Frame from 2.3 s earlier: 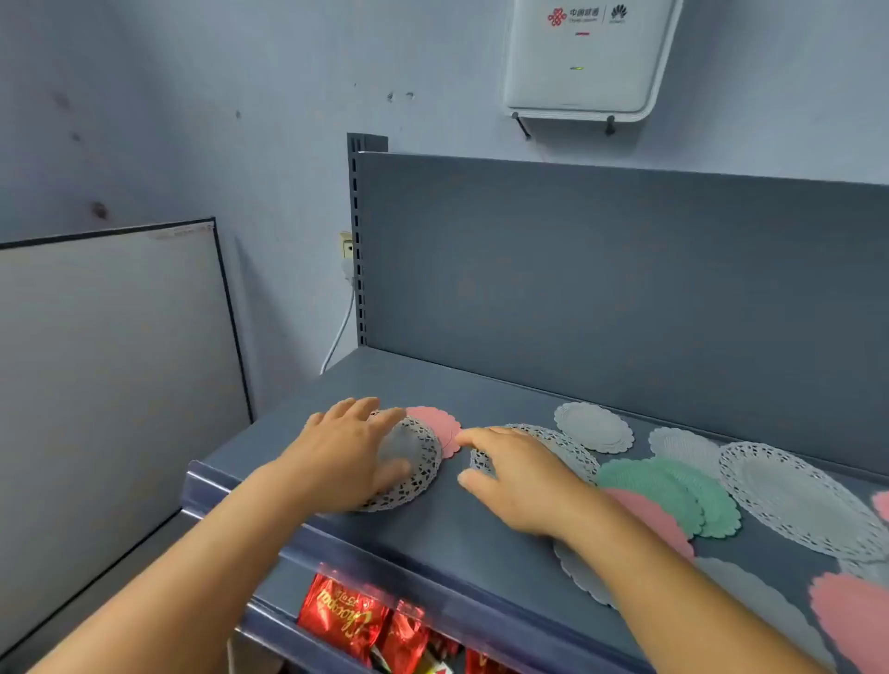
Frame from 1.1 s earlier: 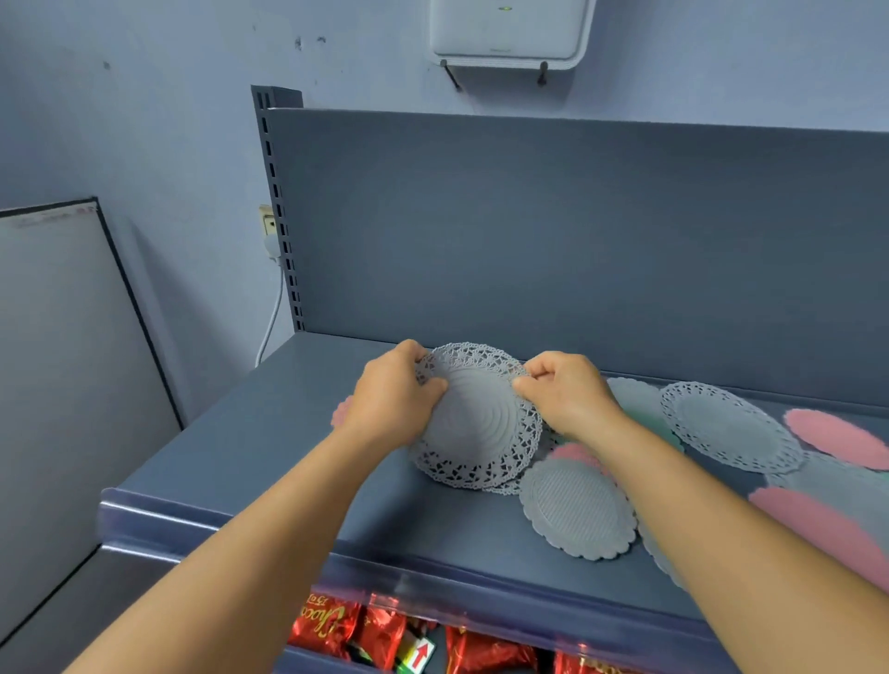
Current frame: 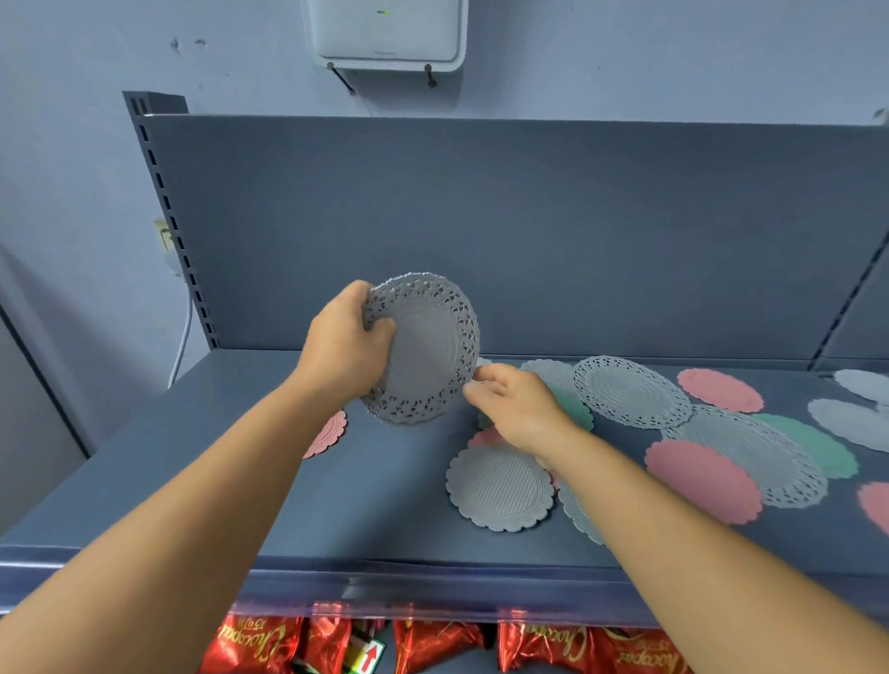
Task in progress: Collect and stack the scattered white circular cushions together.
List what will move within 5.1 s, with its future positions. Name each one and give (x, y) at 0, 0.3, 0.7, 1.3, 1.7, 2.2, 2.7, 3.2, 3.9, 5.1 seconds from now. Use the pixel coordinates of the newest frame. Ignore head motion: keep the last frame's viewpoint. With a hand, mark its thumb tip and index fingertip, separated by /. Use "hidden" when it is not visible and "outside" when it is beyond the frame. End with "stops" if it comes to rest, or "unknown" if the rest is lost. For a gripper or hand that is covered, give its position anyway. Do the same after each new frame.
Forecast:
white lace round mat: (420, 347) (515, 351) (634, 377) (658, 393) (644, 390) (644, 390) hidden hidden hidden hidden
white lace round mat: (750, 452) (750, 452) (750, 452) (750, 452) (751, 454) (787, 417) (662, 374) (639, 393) (692, 365) (874, 402)
left hand: (384, 314)/(378, 316) (471, 327)/(465, 330) (588, 369)/(566, 342) (652, 406)/(629, 379) (707, 445)/(691, 435) (669, 426)/(654, 439) (610, 382)/(588, 391) (623, 402)/(584, 385) (667, 377)/(618, 362) (832, 409)/(825, 373)
right hand: (467, 385)/(468, 377) (557, 372)/(564, 360) (687, 381)/(684, 357) (729, 439)/(724, 405) (782, 476)/(818, 456) (855, 388)/(838, 383) (712, 356)/(700, 362) (664, 390)/(672, 387) (723, 358)/(721, 342) outside

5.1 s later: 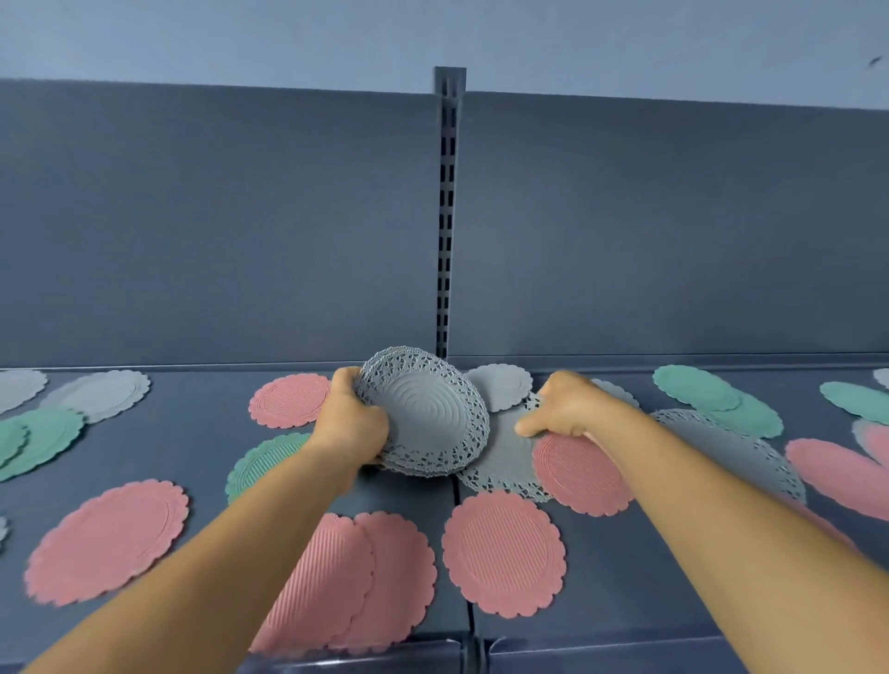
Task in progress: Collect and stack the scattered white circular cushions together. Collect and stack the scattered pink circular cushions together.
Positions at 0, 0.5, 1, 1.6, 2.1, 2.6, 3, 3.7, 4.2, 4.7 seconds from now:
white lace round mat: (421, 410) (422, 406) (449, 400) (529, 382) (695, 425) (710, 446) (709, 415) (670, 395) (629, 422) (689, 471)
white lace round mat: (508, 452) (529, 415) (522, 354) hidden hidden hidden hidden hidden hidden hidden
pink scalloped round mat: hidden (834, 553) (834, 553) (834, 553) (834, 553) (834, 553) (834, 553) (758, 521) (816, 504) outside
left hand: (373, 420)/(378, 378) (370, 412)/(382, 370) (392, 407)/(401, 359) (476, 377)/(475, 336) (640, 419)/(641, 406) (665, 438)/(661, 421) (672, 414)/(695, 390) (621, 385)/(636, 357) (581, 405)/(554, 364) (638, 452)/(606, 433)
right hand: (526, 433)/(542, 415) (562, 377)/(544, 366) (572, 352)/(570, 331) (603, 375)/(583, 358) (758, 390)/(726, 401) (782, 453)/(765, 430) (755, 435)/(752, 408) (698, 498)/(697, 426) (794, 466)/(772, 430) outside

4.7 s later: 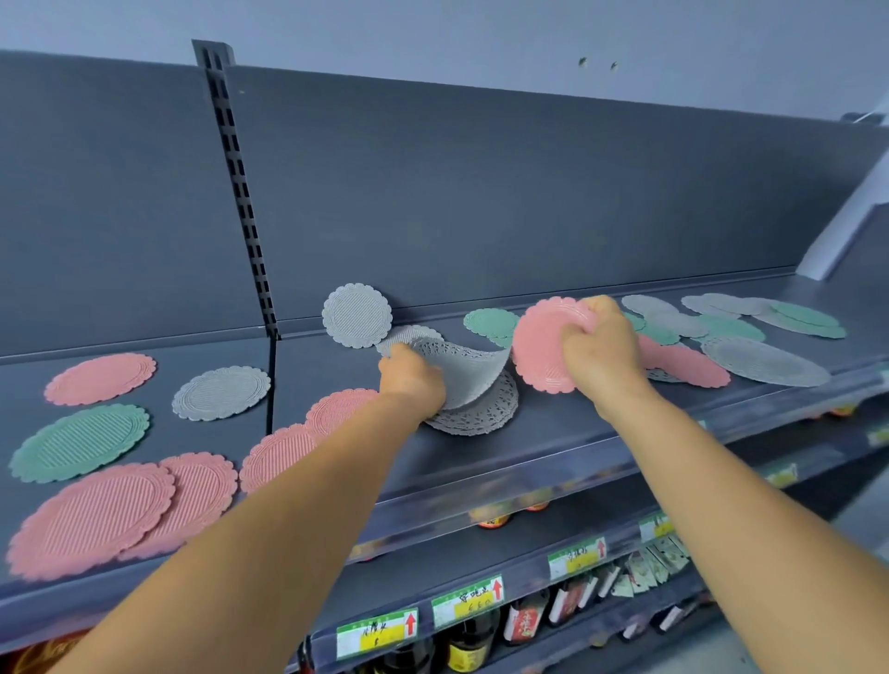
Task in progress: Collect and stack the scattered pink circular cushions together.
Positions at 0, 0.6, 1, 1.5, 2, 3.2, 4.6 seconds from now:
white lace round mat: (465, 378) (465, 398) (465, 398) (465, 398) (465, 398) (465, 398) hidden
pink scalloped round mat: (278, 457) (278, 457) (306, 466) (280, 448) hidden hidden hidden
pink scalloped round mat: (554, 345) (408, 377) (352, 415) (337, 411) (189, 455) outside outside
left hand: (426, 370)/(408, 362) (344, 421)/(307, 429) (306, 480)/(266, 458) (245, 415)/(256, 416) (170, 449)/(160, 434) (6, 481)/(5, 471) outside
right hand: (576, 327)/(570, 309) (423, 350)/(422, 335) (361, 397)/(358, 371) (344, 384)/(336, 383) (210, 425)/(232, 395) (143, 419)/(140, 403) outside

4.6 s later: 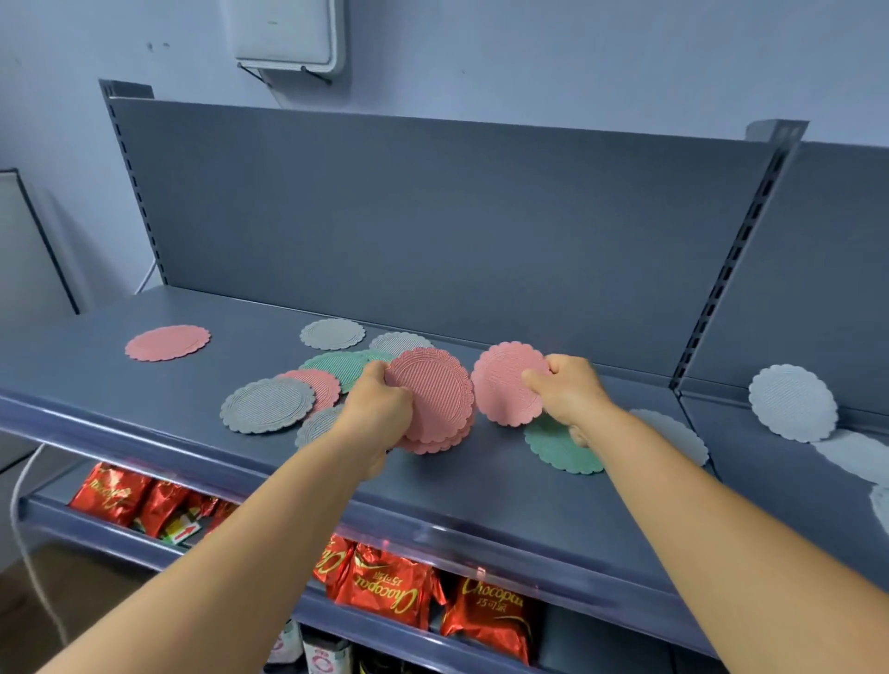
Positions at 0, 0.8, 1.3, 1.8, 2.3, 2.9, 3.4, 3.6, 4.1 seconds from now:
pink scalloped round mat: (314, 385) (314, 385) (314, 385) (314, 385) (314, 385) (310, 372) (213, 326) (186, 334) (185, 334)
pink scalloped round mat: (510, 384) (535, 391) (545, 353) hidden hidden hidden hidden hidden hidden
pink scalloped round mat: (428, 396) (465, 377) (463, 365) (438, 361) (257, 358) (219, 366) (136, 358) (104, 359) (109, 347)
left hand: (397, 398)/(409, 386) (441, 374)/(452, 365) (441, 360)/(451, 347) (419, 327)/(414, 338) (233, 341)/(229, 329) (195, 347)/(199, 331) (104, 340)/(108, 329) (67, 342)/(69, 333) (77, 332)/(80, 324)
right hand: (528, 375)/(526, 383) (544, 389)/(568, 378) (569, 340)/(572, 339) (449, 329)/(449, 314) (323, 343)/(327, 332) (323, 367)/(324, 363) (240, 316)/(226, 319) (199, 333)/(211, 339) (183, 334)/(200, 338)

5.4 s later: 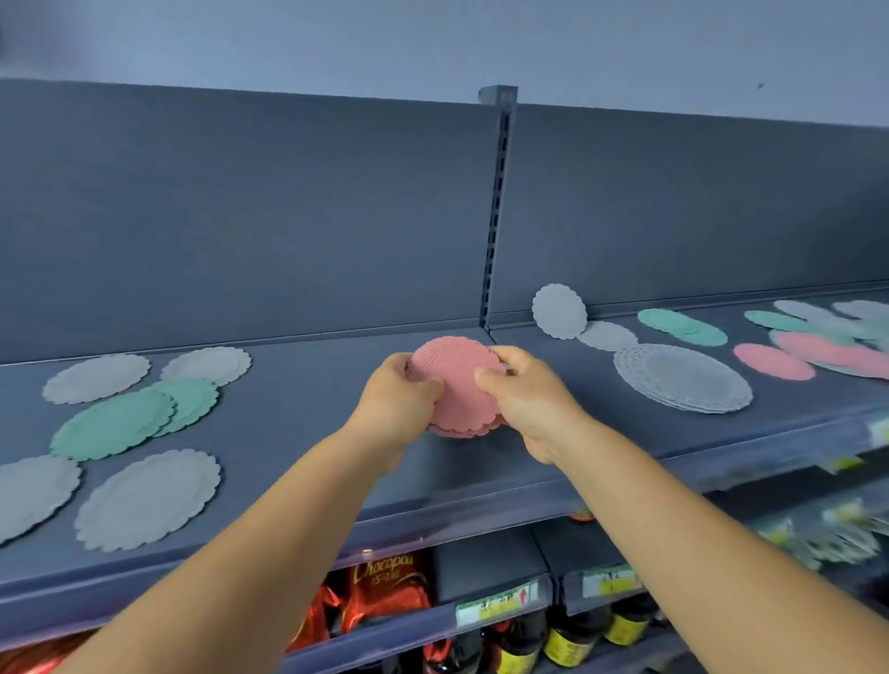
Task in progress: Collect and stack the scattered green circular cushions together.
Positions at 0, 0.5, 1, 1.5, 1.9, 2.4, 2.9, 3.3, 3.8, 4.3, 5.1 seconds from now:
pink scalloped round mat: (457, 385) (570, 395) (573, 404) stops
green scalloped round mat: (411, 400) (411, 400) (430, 395) (376, 400) (189, 378) (127, 424) (126, 425) (174, 372) (384, 398) (592, 357) (684, 299)
green scalloped round mat: (189, 402) (189, 402) (189, 402) (189, 402) (189, 401) (190, 400) (187, 390) (246, 361) hidden hidden hidden
left hand: (440, 382)/(429, 362) (563, 388)/(535, 372) (443, 399)/(411, 378) (354, 375)/(354, 375) (144, 356)/(154, 351) (137, 424)/(80, 407) (139, 423)/(94, 397) (167, 356)/(175, 362) (372, 369)/(367, 364) (564, 348)/(560, 330) (650, 304)/(647, 289)
right hand: (480, 368)/(480, 344) (602, 385)/(594, 361) (481, 387)/(479, 380) (381, 396)/(380, 373) (247, 359)/(246, 367) (208, 398)/(218, 376) (201, 376)/(197, 363) (277, 357)/(249, 348) (411, 399)/(405, 372) (615, 358)/(603, 338) (732, 327)/(720, 315)

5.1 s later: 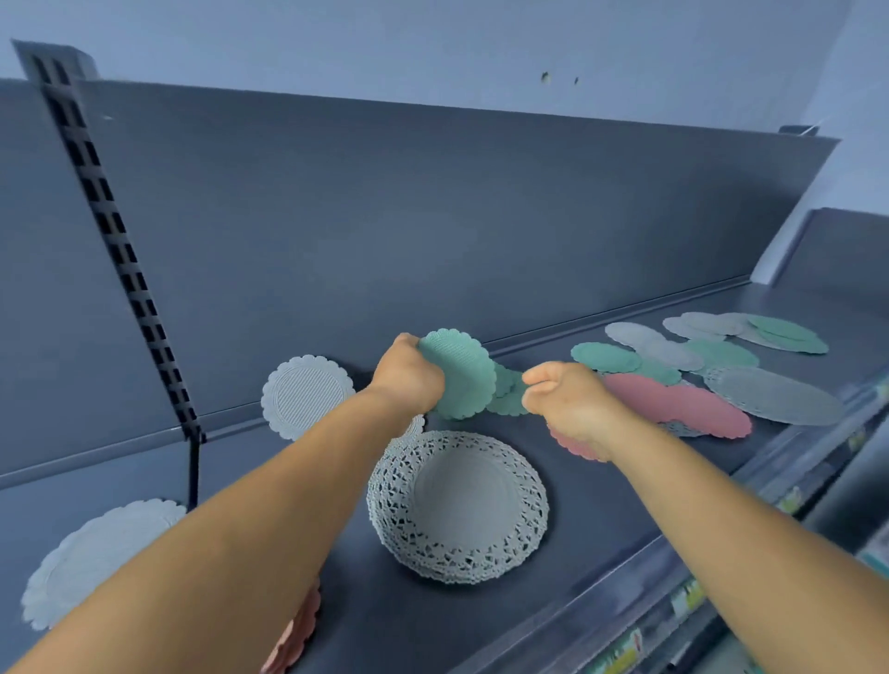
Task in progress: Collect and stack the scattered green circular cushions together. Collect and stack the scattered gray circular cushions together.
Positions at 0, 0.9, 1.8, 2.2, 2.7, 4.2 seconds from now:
green scalloped round mat: (454, 372) (495, 373) (504, 385) (504, 385) (504, 385) hidden
gray scalloped round mat: (307, 396) (307, 396) (307, 396) (317, 390) (248, 409) outside
gray scalloped round mat: (408, 431) (408, 431) (408, 431) (379, 424) (352, 409) hidden
left hand: (426, 375)/(428, 349) (484, 384)/(467, 381) (423, 368)/(371, 358) (346, 411)/(264, 395) (207, 423)/(214, 425) outside
right hand: (528, 397)/(520, 375) (536, 391)/(545, 375) (445, 384)/(435, 354) (386, 426)/(386, 383) (349, 384)/(340, 372) outside

